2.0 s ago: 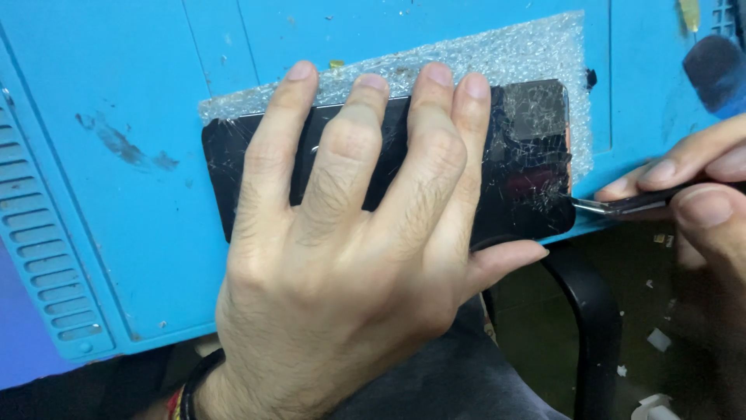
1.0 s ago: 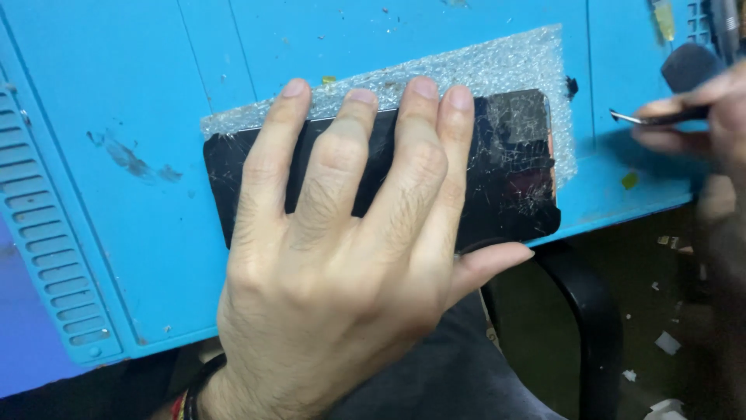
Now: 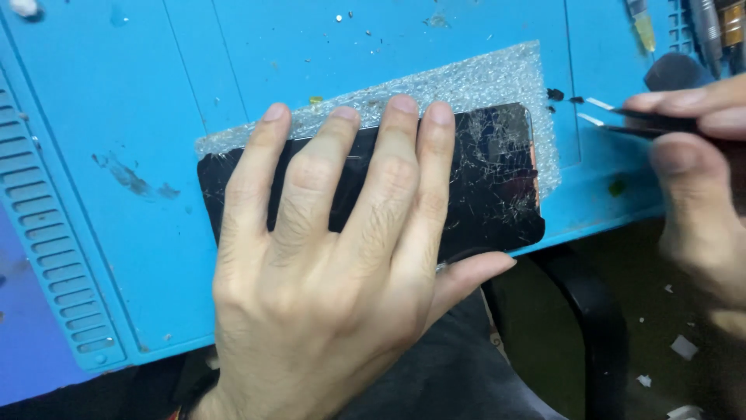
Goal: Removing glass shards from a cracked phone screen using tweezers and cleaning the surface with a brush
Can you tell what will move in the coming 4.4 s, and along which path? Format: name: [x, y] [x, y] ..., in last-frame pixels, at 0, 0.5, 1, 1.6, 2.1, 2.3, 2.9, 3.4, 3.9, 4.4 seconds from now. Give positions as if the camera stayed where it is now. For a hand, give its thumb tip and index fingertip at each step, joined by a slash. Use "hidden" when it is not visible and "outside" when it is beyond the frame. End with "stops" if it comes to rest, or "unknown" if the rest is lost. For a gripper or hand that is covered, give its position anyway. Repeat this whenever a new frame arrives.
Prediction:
black phone with cracked screen: [371, 207] [376, 201] [371, 193] [370, 192] [369, 194] [368, 195] [365, 198] stops
black tweezers with silver tips: [669, 123] [670, 156] [639, 176] [641, 177] [641, 176] [641, 177] [643, 176] [643, 172] [650, 177] [639, 177]
left hand: [528, 266]/[435, 110] [541, 217]/[398, 91] [523, 226]/[401, 100] [521, 219]/[404, 96] [522, 225]/[401, 96] [523, 222]/[400, 94] [526, 222]/[398, 96] [527, 216]/[399, 91] [520, 221]/[400, 95] [515, 223]/[400, 92]
right hand: [653, 131]/[652, 106] [692, 137]/[652, 128] [662, 154]/[671, 126] [658, 163]/[669, 125] [652, 154]/[663, 125] [641, 162]/[600, 167] [660, 158]/[679, 129] [659, 156]/[678, 125] [666, 152]/[681, 123] [661, 165]/[674, 138]

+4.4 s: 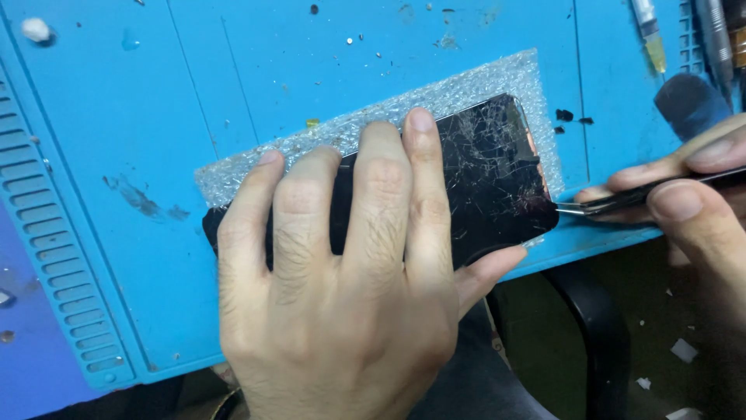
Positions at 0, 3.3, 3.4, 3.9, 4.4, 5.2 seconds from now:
black tweezers with silver tips: [650, 194] [644, 209] [641, 212] [647, 211] [641, 233] [661, 219]
left hand: [536, 255]/[418, 116] [517, 256]/[392, 125] [511, 253]/[389, 124] [535, 263]/[409, 119] [529, 272]/[408, 120] [530, 262]/[408, 122]
right hand: [674, 183]/[687, 156] [682, 217]/[650, 187] [673, 209]/[642, 195] [678, 220]/[646, 196] [665, 239]/[666, 235] [677, 247]/[694, 238]

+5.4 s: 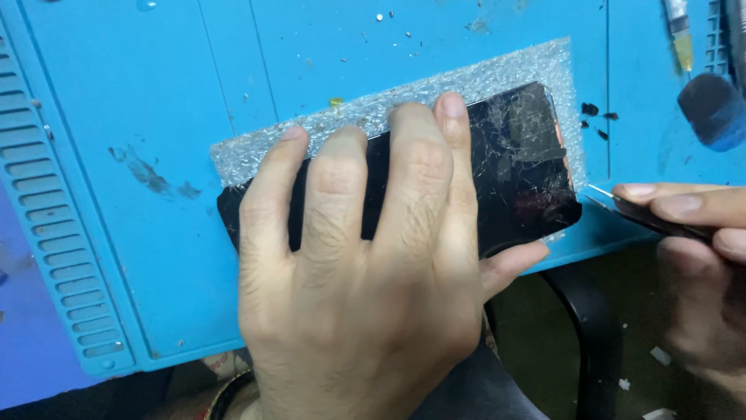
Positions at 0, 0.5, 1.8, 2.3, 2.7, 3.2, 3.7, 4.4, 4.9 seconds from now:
black tweezers with silver tips: [664, 224] [657, 225] [703, 169] [678, 157] [701, 147] [667, 208] [663, 210] [663, 204] [663, 199]
left hand: [569, 243]/[441, 94] [575, 240]/[442, 92] [570, 250]/[444, 98] [572, 249]/[446, 95] [576, 253]/[447, 100] [570, 248]/[447, 100] [573, 250]/[444, 96] [581, 254]/[443, 95] [578, 248]/[440, 94]
right hand: [691, 243]/[715, 242] [692, 229]/[674, 225] [732, 173]/[709, 160] [679, 154]/[665, 145] [726, 165]/[701, 127] [693, 195]/[653, 182] [693, 192]/[659, 184] [692, 182]/[670, 177] [688, 172]/[663, 176]

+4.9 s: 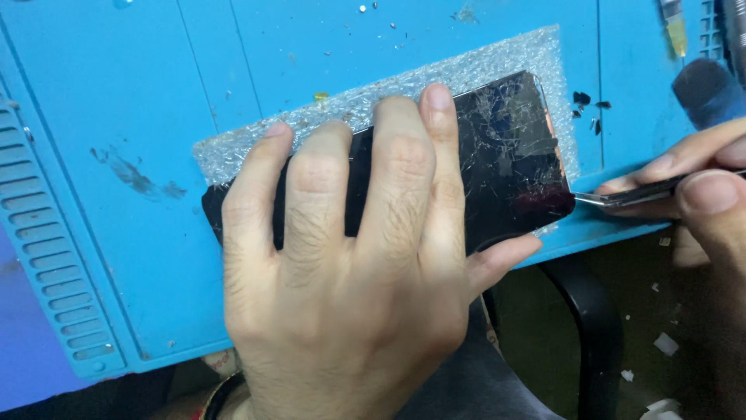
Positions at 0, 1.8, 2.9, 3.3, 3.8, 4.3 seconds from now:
black tweezers with silver tips: [660, 189] [689, 124] [663, 194] [662, 194] [661, 196] [661, 190]
left hand: [567, 240]/[426, 87] [570, 242]/[437, 96] stops
right hand: [685, 161]/[660, 165] [712, 104]/[665, 109] [696, 172]/[685, 159] [694, 168]/[690, 151] [697, 173]/[704, 144] [698, 162]/[700, 139]

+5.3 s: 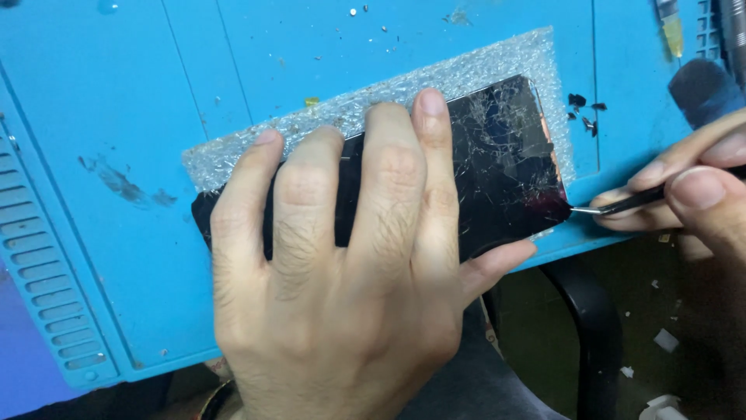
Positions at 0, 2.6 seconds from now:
right hand: [674, 160]/[652, 166] [692, 171]/[692, 142]

